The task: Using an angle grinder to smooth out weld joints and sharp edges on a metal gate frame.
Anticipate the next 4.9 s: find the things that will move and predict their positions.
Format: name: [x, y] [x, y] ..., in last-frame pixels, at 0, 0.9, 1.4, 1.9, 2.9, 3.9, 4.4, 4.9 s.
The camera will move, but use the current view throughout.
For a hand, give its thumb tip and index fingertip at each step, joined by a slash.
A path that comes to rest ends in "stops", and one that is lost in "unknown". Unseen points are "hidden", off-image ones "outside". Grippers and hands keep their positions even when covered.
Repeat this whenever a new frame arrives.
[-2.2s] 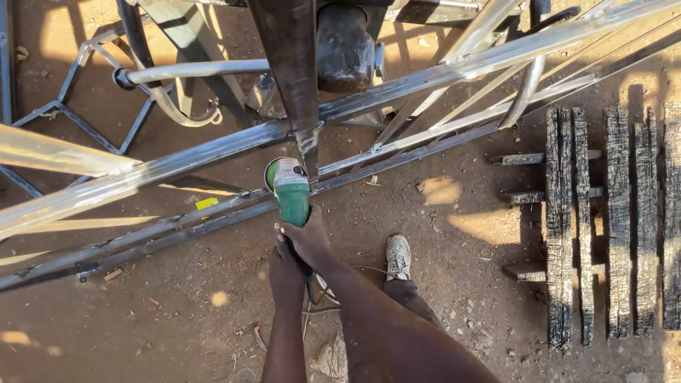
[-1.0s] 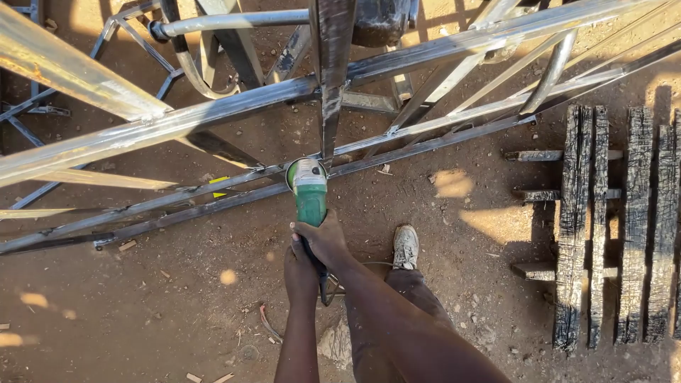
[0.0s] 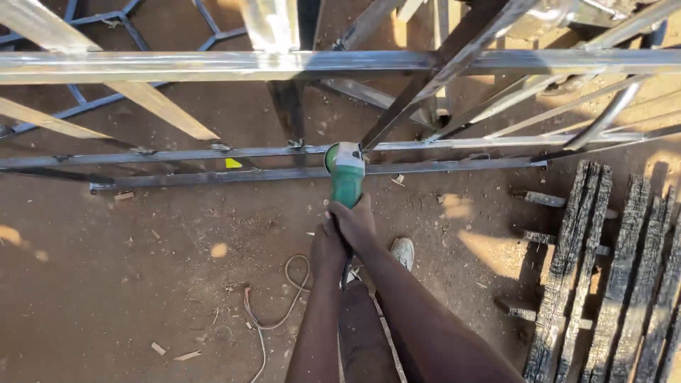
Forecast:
green corded angle grinder: [346, 188] [308, 189] [308, 184] [254, 182] [225, 190] [145, 187] [134, 190] [113, 191]
left hand: [327, 210]/[337, 231] [297, 216]/[329, 240] [294, 214]/[323, 235] [246, 215]/[283, 231] [205, 217]/[244, 240] [142, 222]/[188, 232] [113, 219]/[158, 245] [93, 223]/[141, 247]
right hand: [326, 205]/[350, 196] [295, 209]/[320, 195] [287, 208]/[312, 198] [237, 211]/[266, 195] [201, 212]/[226, 206] [118, 217]/[158, 200] [105, 213]/[148, 205] [84, 215]/[126, 208]

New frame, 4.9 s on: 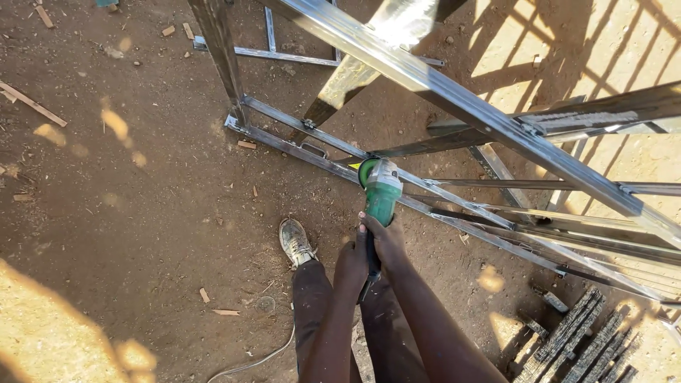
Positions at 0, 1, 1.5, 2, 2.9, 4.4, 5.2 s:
green corded angle grinder: [380, 203] [366, 199] [336, 181] [310, 171] [289, 166] [279, 168] [357, 197]
left hand: [364, 226]/[372, 255] [346, 222]/[357, 248] [321, 207]/[341, 234] [298, 197]/[321, 227] [268, 190]/[299, 220] [258, 194]/[286, 230] [343, 216]/[352, 249]
right hand: [354, 213]/[371, 216] [342, 210]/[361, 213] [314, 195]/[336, 191] [290, 187]/[310, 183] [267, 180]/[296, 178] [257, 183]/[290, 180] [333, 204]/[354, 206]

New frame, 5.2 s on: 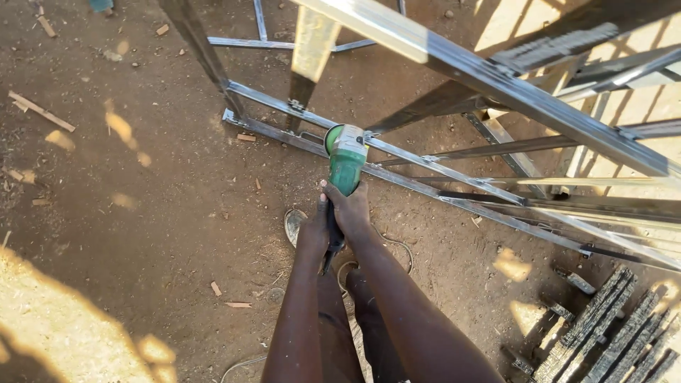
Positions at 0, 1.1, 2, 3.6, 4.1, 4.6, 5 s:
green corded angle grinder: [344, 174] [392, 197] [463, 258] outside outside outside outside
left hand: [327, 193]/[341, 229] [382, 220]/[384, 241] [457, 275]/[434, 292] unknown
right hand: [320, 184]/[344, 186] [370, 205]/[391, 205] [439, 262]/[445, 265] outside outside outside/[541, 381] outside

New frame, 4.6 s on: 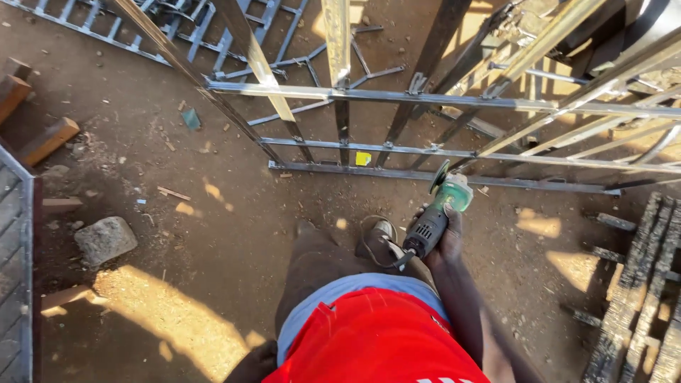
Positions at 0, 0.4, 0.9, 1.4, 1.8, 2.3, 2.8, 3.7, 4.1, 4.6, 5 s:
green corded angle grinder: [441, 211] [431, 223] [364, 218] [378, 214] [394, 216] [398, 210] [416, 207] [519, 356] [380, 230] [301, 202] [265, 177]
right hand: [445, 210]/[430, 208] [436, 219]/[423, 211] [368, 210]/[363, 206] [382, 206]/[376, 201] [398, 208]/[390, 199] [404, 205]/[392, 201] [419, 201]/[410, 197] [493, 357]/[503, 346] [367, 240]/[374, 233] [294, 204]/[301, 204] [261, 181]/[261, 185]

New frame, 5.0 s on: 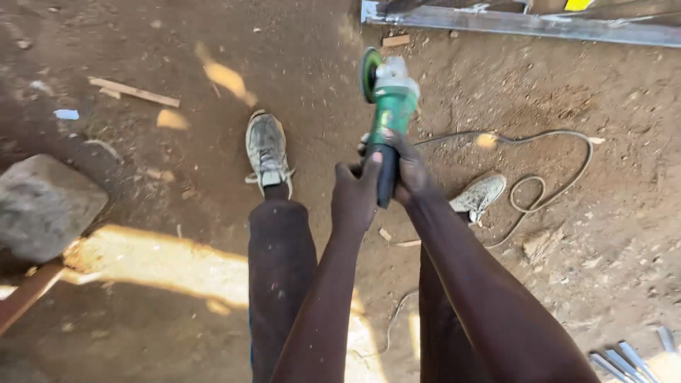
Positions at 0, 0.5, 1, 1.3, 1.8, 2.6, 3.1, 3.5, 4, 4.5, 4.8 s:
green corded angle grinder: [390, 119] [353, 107] [344, 82] [343, 91] [360, 106] [404, 88] [455, 105] [421, 100] [445, 103] [435, 105] [463, 111]
left hand: [377, 157]/[363, 168] [335, 127]/[343, 146] [333, 98]/[326, 116] [335, 107]/[326, 128] [358, 118]/[350, 141] [410, 113]/[396, 132] [457, 128]/[424, 137] [439, 121]/[400, 134] [465, 128]/[420, 136] [470, 123]/[426, 140] [485, 126]/[440, 138]
right hand: [380, 133]/[372, 136] [333, 124]/[356, 121] [325, 90]/[346, 90] [322, 101]/[341, 97] [345, 118]/[361, 114] [388, 108]/[409, 95] [431, 116]/[444, 116] [407, 115]/[420, 108] [426, 117]/[437, 112] [430, 122]/[429, 116] [464, 123]/[451, 121]

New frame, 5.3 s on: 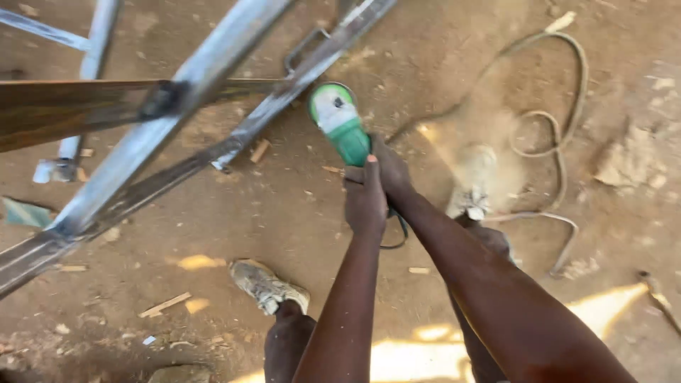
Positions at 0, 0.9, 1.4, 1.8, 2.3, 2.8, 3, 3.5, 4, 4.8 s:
green corded angle grinder: [350, 139] [382, 89] [347, 118] [332, 127] [347, 114] [446, 40] [406, 68] [463, 20] [457, 39] [440, 26]
left hand: [375, 163]/[359, 182] [416, 86]/[389, 116] [370, 122]/[356, 143] [358, 120]/[353, 150] [374, 113]/[364, 137] [473, 55]/[438, 92] [479, 49]/[440, 87] [489, 38]/[445, 83] [493, 40]/[460, 88] [470, 43]/[438, 85]
right hand: [375, 141]/[365, 148] [407, 101]/[399, 104] [367, 131]/[365, 120] [354, 142]/[350, 139] [373, 125]/[367, 124] [459, 69]/[456, 57] [424, 89]/[417, 83] [472, 51]/[471, 39] [481, 54]/[476, 60] [475, 16]/[466, 29]

